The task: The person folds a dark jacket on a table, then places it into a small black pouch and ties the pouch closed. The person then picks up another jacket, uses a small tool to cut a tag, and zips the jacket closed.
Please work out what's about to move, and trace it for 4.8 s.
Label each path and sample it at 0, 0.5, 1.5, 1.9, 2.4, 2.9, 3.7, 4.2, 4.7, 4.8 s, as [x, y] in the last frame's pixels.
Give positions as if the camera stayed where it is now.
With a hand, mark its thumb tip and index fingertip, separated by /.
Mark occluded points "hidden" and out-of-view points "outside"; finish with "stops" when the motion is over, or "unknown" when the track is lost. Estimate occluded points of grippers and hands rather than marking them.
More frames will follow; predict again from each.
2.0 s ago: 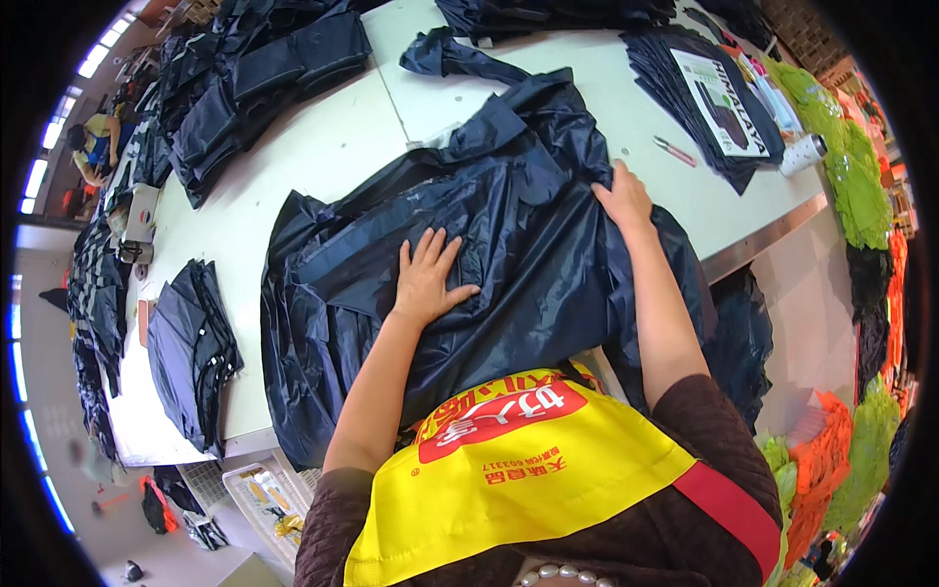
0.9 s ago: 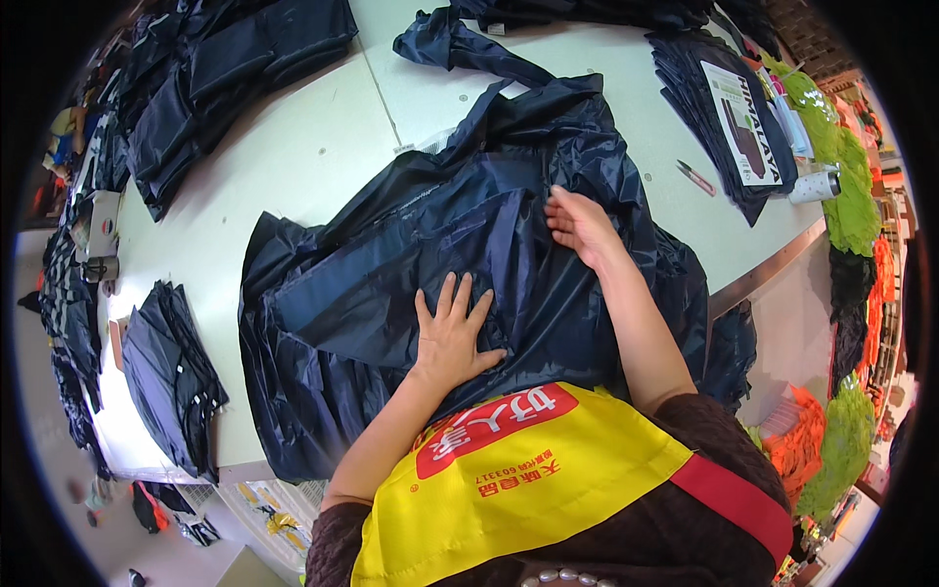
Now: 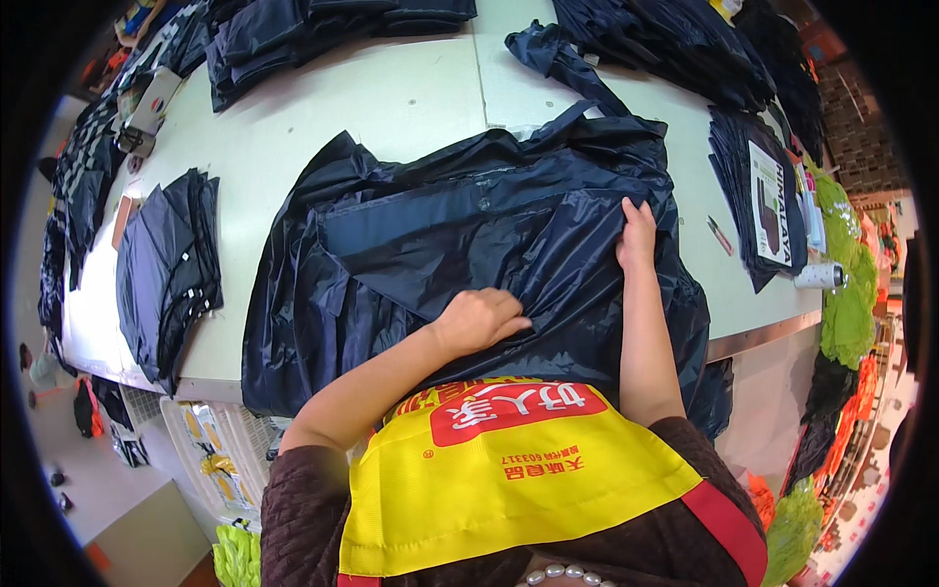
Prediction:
dark navy jacket: [477, 261] [461, 265] [478, 281] [486, 284] [484, 308] [481, 300] [482, 233] [481, 244] [474, 264] [469, 266]
left hand: [523, 319]/[515, 310] [521, 300]/[526, 268] [483, 264]/[486, 228] [473, 283]/[462, 233] [467, 270]/[457, 261] [487, 284]/[479, 273] [489, 262]/[488, 255] [486, 258]/[479, 248] [484, 246]/[478, 233] [487, 240]/[480, 221]
right hand: [626, 198]/[623, 188] [519, 254]/[508, 232] [497, 248]/[499, 211] [533, 337]/[519, 284] [518, 286]/[519, 255] [509, 285]/[510, 243] [504, 280]/[499, 261] [500, 263]/[501, 251] [498, 244]/[498, 233] [500, 236]/[499, 227]

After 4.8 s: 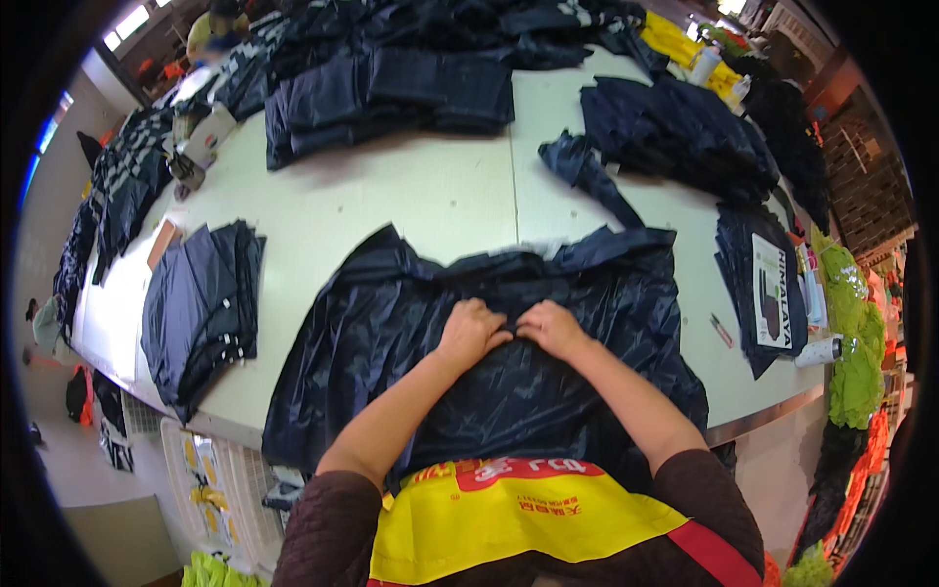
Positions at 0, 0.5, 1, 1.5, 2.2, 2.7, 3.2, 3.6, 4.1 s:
dark navy jacket: [491, 360] [489, 361] [485, 349] [491, 341] [497, 343] [511, 340] [524, 334] [488, 329] [471, 332]
left hand: [509, 338]/[505, 321] [497, 319]/[495, 303] [483, 255]/[483, 237] [469, 250]/[466, 249] [547, 279]/[548, 265] [556, 257]/[541, 253] [553, 242]/[551, 235] [584, 251]/[579, 244] [570, 231]/[566, 235]
right hand: [521, 334]/[521, 326] [515, 312]/[516, 303] [504, 276]/[510, 270] [505, 254]/[508, 255] [555, 255]/[564, 250] [568, 243]/[570, 239] [588, 251]/[589, 246] [591, 249]/[591, 244] [591, 236]/[592, 232]

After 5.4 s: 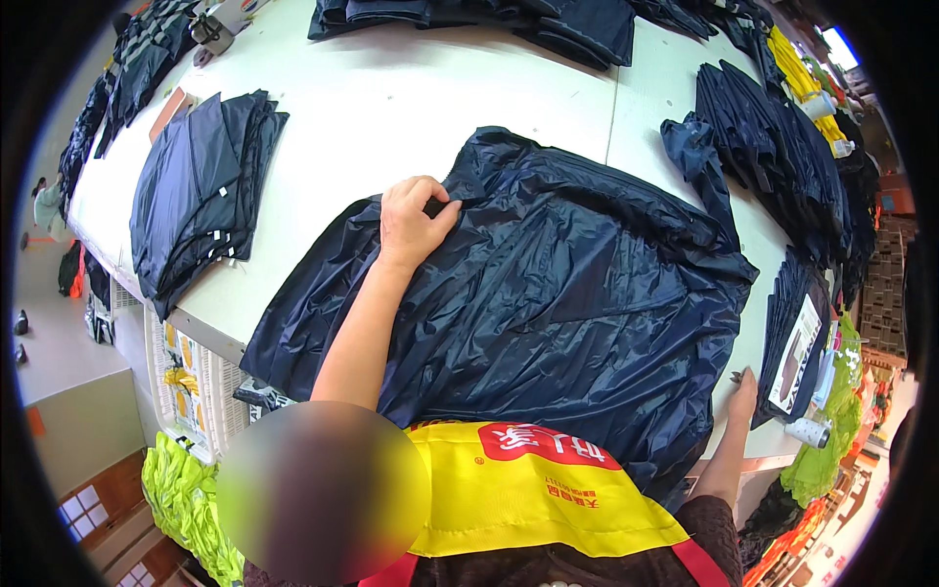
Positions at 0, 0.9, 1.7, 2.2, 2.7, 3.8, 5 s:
dark navy jacket: [528, 301] [505, 305] [508, 306] [575, 307] [610, 312] [590, 295] [493, 245]
small thread snips: [738, 379] [493, 142] [500, 96] [744, 242] [765, 352] [900, 305] hidden
left hand: [452, 199]/[442, 200] [470, 180]/[471, 165] [475, 179]/[471, 168] [679, 219]/[671, 191] [533, 154]/[509, 111] [331, 78]/[306, 66] [426, 404]/[389, 365]
right hand: [745, 383]/[747, 371] [525, 156]/[539, 146] [538, 112]/[554, 118] [716, 248]/[733, 251] [726, 336]/[740, 342] [885, 255]/[886, 241] [520, 314]/[498, 293]

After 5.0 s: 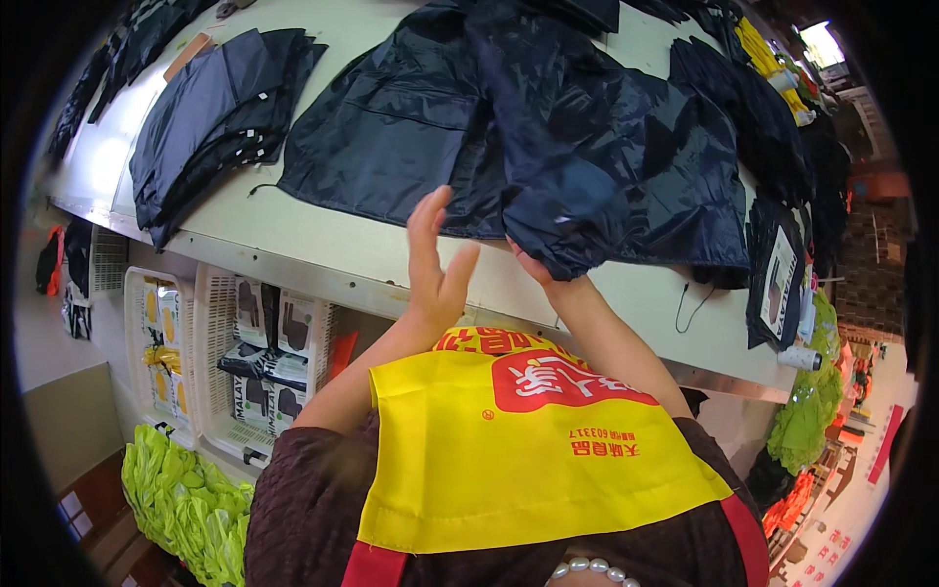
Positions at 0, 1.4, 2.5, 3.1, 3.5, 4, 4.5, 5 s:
dark navy jacket: [521, 139] [541, 169] [550, 189] [554, 180] [557, 184] [564, 185] stops
small thread snips: hidden [583, 205] [616, 298] [589, 253] [587, 253] [633, 245] [582, 268] [620, 272]
left hand: [483, 245]/[453, 198] [516, 256]/[528, 233] [539, 222]/[549, 238] [538, 227]/[554, 245] [539, 234]/[550, 245] [542, 233]/[557, 246] [547, 240]/[557, 238] [551, 232]/[561, 247]
right hand: [545, 197]/[524, 183] [568, 225]/[569, 205] [599, 307]/[598, 292] [593, 271]/[600, 250] [593, 270]/[601, 253] [601, 275]/[612, 251] [582, 264]/[594, 258] [615, 297]/[627, 272]

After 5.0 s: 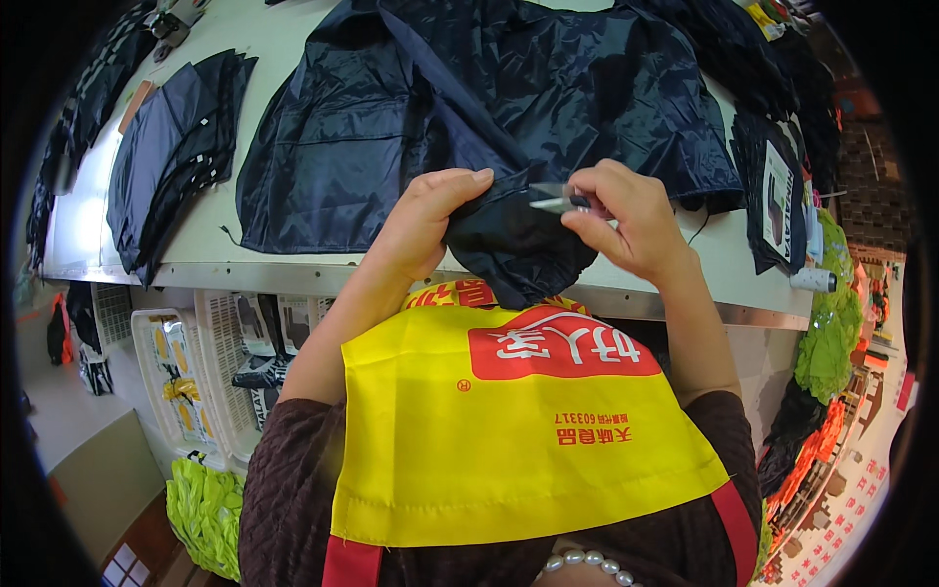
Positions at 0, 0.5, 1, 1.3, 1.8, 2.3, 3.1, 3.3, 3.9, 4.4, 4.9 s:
dark navy jacket: [491, 125] [490, 127] [470, 102] [460, 102] [453, 118] [444, 127] [388, 112] [406, 106] [430, 110] [485, 129] [470, 159]
small thread snips: [566, 201] [538, 197] [542, 177] [550, 141] hidden hidden [379, 149] [367, 121] [416, 118] [546, 167] [705, 212]
left hand: [480, 174]/[496, 188] [487, 177]/[500, 196] [446, 191]/[449, 171] [488, 201]/[479, 171] [418, 180]/[404, 156] [474, 247]/[470, 221] [292, 202]/[279, 183] [322, 209]/[322, 187] [351, 218]/[346, 216] [225, 265]/[225, 252] [446, 172]/[436, 135]
right hand: [564, 230]/[575, 200] [540, 218]/[553, 190] [508, 197]/[500, 182] [512, 168]/[516, 142] [506, 171]/[498, 153] [602, 226]/[601, 212] [355, 174]/[358, 175] [323, 159]/[348, 129] [379, 139]/[388, 136] [527, 171]/[517, 166] [694, 205]/[699, 208]

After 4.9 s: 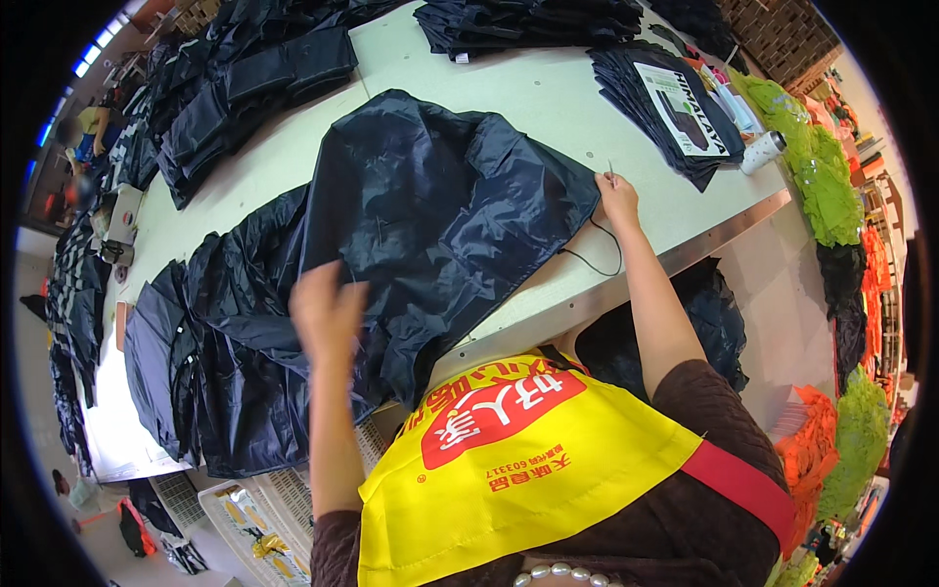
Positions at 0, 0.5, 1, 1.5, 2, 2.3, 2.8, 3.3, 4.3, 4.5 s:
dark navy jacket: [389, 264] [402, 259] [422, 235] [416, 250] [386, 271] [383, 277] [375, 280] [379, 275] stops
small thread snips: [610, 175] [620, 172] [630, 169] [642, 167] [439, 275] [473, 266] [472, 291] [473, 311] [496, 303] [488, 303]
left hand: [353, 299]/[330, 275] [392, 97]/[381, 86] [452, 98]/[450, 90] [403, 252]/[402, 236] [394, 322]/[392, 303] [414, 337]/[419, 337] [405, 316]/[417, 317] [420, 318]/[431, 319] [433, 310]/[444, 310] [434, 307]/[445, 308]
right hand: [595, 176]/[604, 174] [540, 349]/[526, 343] [574, 315]/[558, 313] [618, 175]/[616, 170] [430, 300]/[432, 297] [450, 300]/[450, 298] [463, 351]/[445, 303] [458, 330]/[450, 310] [497, 319]/[496, 291] [493, 319]/[488, 290]

